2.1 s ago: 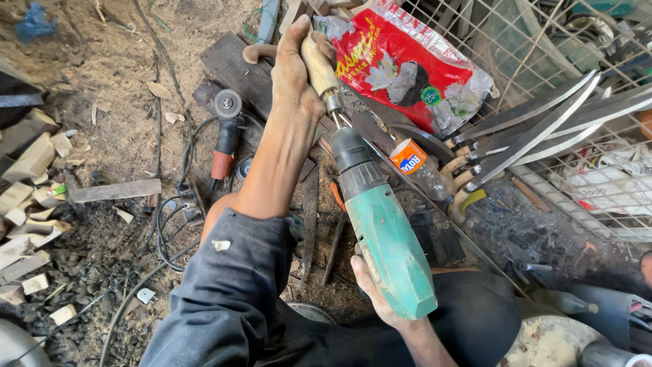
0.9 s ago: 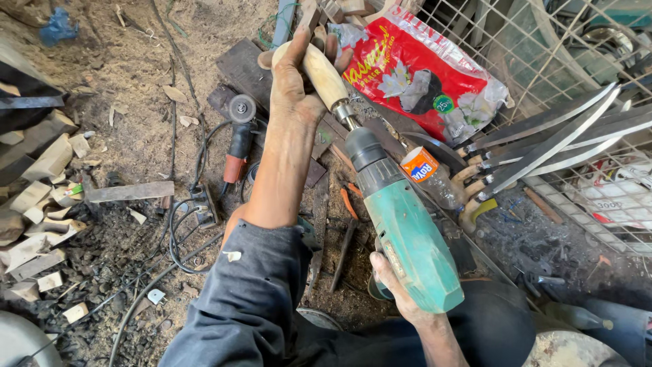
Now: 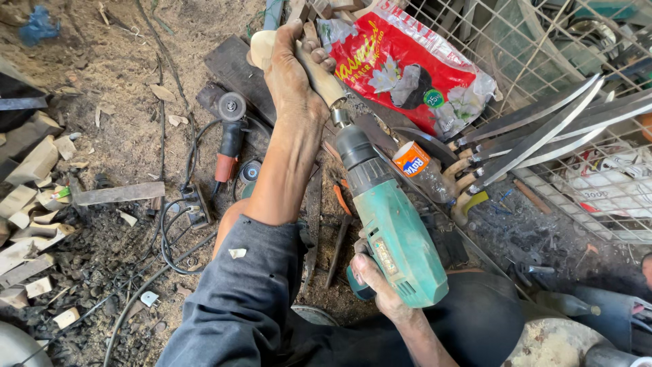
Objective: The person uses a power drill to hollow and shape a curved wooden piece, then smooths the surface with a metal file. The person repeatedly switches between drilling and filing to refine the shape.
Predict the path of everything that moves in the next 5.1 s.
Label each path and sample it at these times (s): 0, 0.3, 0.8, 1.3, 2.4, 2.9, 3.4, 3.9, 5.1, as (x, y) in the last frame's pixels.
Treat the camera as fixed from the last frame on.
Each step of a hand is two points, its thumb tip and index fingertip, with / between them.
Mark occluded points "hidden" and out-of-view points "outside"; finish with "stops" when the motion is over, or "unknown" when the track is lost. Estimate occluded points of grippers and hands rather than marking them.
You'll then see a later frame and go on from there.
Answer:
teal power drill: (391, 224) (395, 227) (389, 228) (391, 230) (400, 236) (442, 226) (424, 239) (419, 246) (338, 222)
curved wooden handle: (306, 65) (314, 66) (312, 65) (319, 65) (291, 56) (342, 118) (358, 135) (334, 113) hidden
shiny metal ferrule ring: (340, 116) (341, 119) (341, 112) (346, 116) (334, 130) (396, 99) (368, 98) (347, 97) hidden
left hand: (294, 22)/(301, 33) (309, 23)/(314, 33) (297, 22)/(301, 32) (324, 29)/(321, 35) (290, 17)/(282, 20) (363, 88)/(356, 85) (379, 107)/(380, 108) (339, 78)/(346, 86) (344, 74)/(343, 85)
right hand: (362, 260)/(371, 231) (365, 260)/(369, 240) (358, 262)/(362, 244) (364, 268)/(367, 257) (375, 276)/(381, 241) (409, 256)/(420, 229) (391, 266)/(399, 241) (389, 273)/(395, 248) (368, 240)/(351, 215)

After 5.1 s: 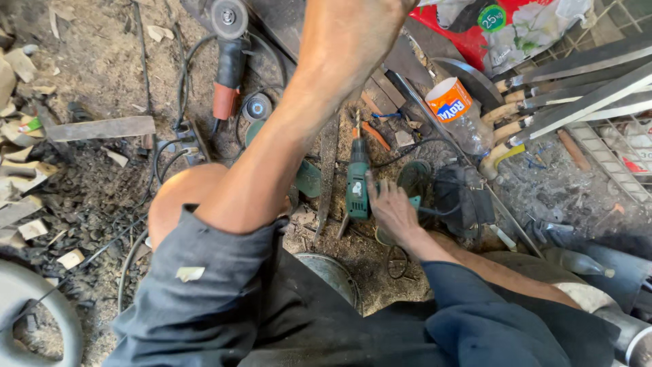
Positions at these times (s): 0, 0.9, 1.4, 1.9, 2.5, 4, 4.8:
teal power drill: (358, 186) (375, 208) stops
curved wooden handle: hidden (427, 118) (386, 40) (442, 55) (472, 77) (346, 90) (369, 122)
long steel machete blade: (328, 168) (328, 168) (328, 168) (328, 168) (328, 168) hidden outside
shiny metal ferrule ring: hidden hidden (458, 123) (525, 92) (592, 86) hidden hidden
left hand: outside/(399, 10) (504, 85)/(489, 62) outside (477, 35)/(479, 4) (522, 110)/(528, 45) (367, 48)/(386, 57) (412, 81)/(402, 96)
right hand: (387, 202)/(371, 174) (480, 99)/(509, 62) (449, 149)/(479, 119) (512, 110)/(535, 69) (555, 119)/(588, 47) (329, 204)/(337, 206) (585, 43)/(581, 17)

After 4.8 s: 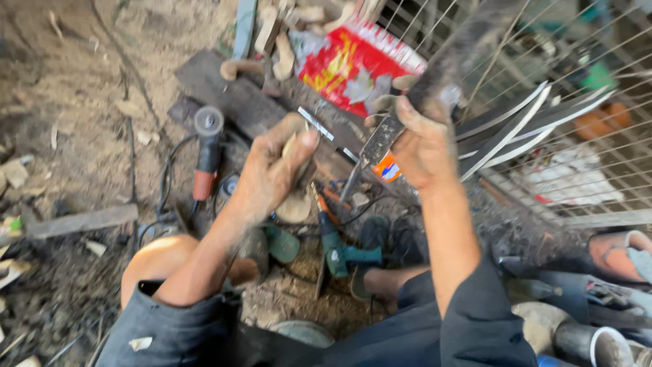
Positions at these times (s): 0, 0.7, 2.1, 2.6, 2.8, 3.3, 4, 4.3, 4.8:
curved wooden handle: (296, 163) (343, 187) (380, 221) (378, 222) (376, 219) (379, 231) (422, 250) (451, 252) (418, 242)
long steel machete blade: (438, 80) (633, 105) (590, 101) (610, 103) (628, 104) (627, 109) (533, 109) (516, 110) (568, 123)
shiny metal ferrule ring: hidden (361, 177) (404, 186) (401, 190) (400, 187) (409, 195) (426, 187) (446, 178) (441, 211)
left hand: (314, 136)/(314, 147) (370, 187)/(368, 178) (411, 216)/(405, 195) (409, 219)/(403, 202) (406, 218)/(399, 202) (383, 188)/(405, 195) (412, 207)/(439, 214) (443, 205)/(471, 207) (436, 241)/(439, 213)
right hand: (404, 111)/(399, 100) (515, 117)/(513, 101) (525, 100)/(491, 97) (522, 107)/(485, 97) (525, 102)/(489, 95) (527, 106)/(498, 104) (514, 98)/(445, 86) (507, 99)/(449, 88) (542, 105)/(483, 98)

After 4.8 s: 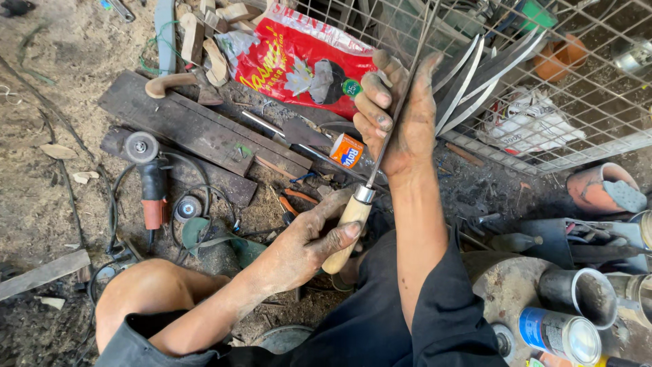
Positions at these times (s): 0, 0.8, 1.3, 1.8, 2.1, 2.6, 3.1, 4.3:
curved wooden handle: (346, 230) (319, 213) (316, 217) (319, 213) (312, 209) (309, 207) (313, 211) (282, 204)
shiny metal ferrule ring: (364, 194) (346, 193) (350, 191) (346, 194) (341, 190) (337, 189) (342, 192) (312, 195)
left hand: (360, 227)/(367, 195) (349, 222)/(336, 179) (348, 226)/(354, 185) (345, 222)/(339, 176) (342, 215)/(330, 178) (341, 212)/(329, 181) (344, 218)/(332, 181) (320, 209)/(314, 183)
right hand: (440, 61)/(380, 65) (432, 63)/(378, 38) (430, 61)/(365, 52) (430, 61)/(369, 45) (432, 66)/(371, 45) (428, 68)/(376, 70) (424, 66)/(371, 73) (399, 95)/(350, 87)

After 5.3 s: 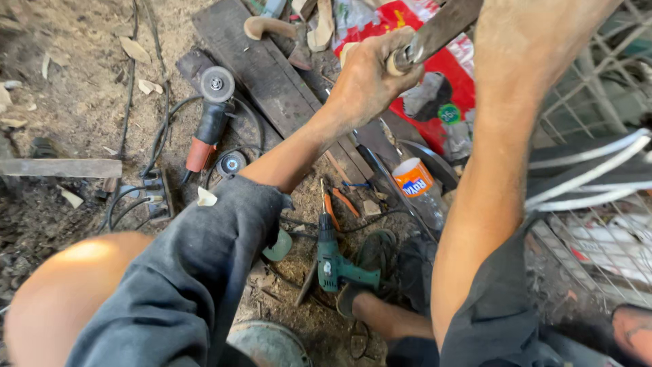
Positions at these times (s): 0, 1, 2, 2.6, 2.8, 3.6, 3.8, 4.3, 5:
curved wooden handle: (382, 59) (344, 100) (459, 285) (353, 227) (344, 233) (341, 286) (355, 279) (442, 241) (437, 225)
long steel machete blade: (453, 18) outside hidden outside outside outside (225, 1) (444, 103) (392, 103)
shiny metal ferrule ring: (403, 59) (363, 88) (505, 217) (341, 161) (332, 167) (348, 234) (352, 234) hidden hidden
left hand: (413, 77)/(408, 61) (374, 101)/(366, 77) unknown
right hand: outside outside/(418, 18) (419, 310)/(424, 277) (320, 240)/(324, 222) (307, 248)/(310, 218) (322, 239)/(348, 215) (327, 244)/(366, 219) (555, 170)/(490, 161) (419, 240)/(431, 206)

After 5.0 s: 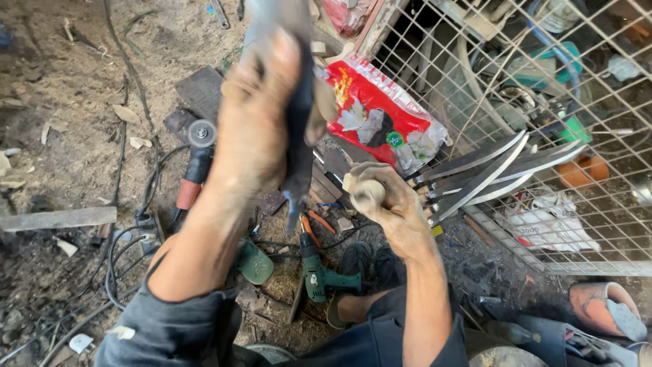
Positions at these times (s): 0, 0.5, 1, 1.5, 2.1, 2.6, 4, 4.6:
curved wooden handle: (365, 192) (372, 214) (364, 208) (339, 226) (334, 218) (345, 201) (396, 188) (398, 186)
long steel machete blade: (292, 82) (217, 74) (280, 28) (269, 50) (269, 67) (227, 66) (214, 63) (258, 239)
left hand: (281, 51)/(308, 80) (164, 77)/(225, 93) (293, 104)/(320, 92) outside/(276, 23) outside/(247, 16) (122, 24)/(198, 28) (201, 49)/(229, 69) (268, 225)/(258, 225)
right hand: (355, 204)/(359, 179) (357, 217)/(357, 193) (351, 223)/(350, 199) (339, 234)/(322, 209) (316, 220)/(324, 211) (327, 209)/(335, 197) (374, 194)/(392, 187) (378, 192)/(397, 182)

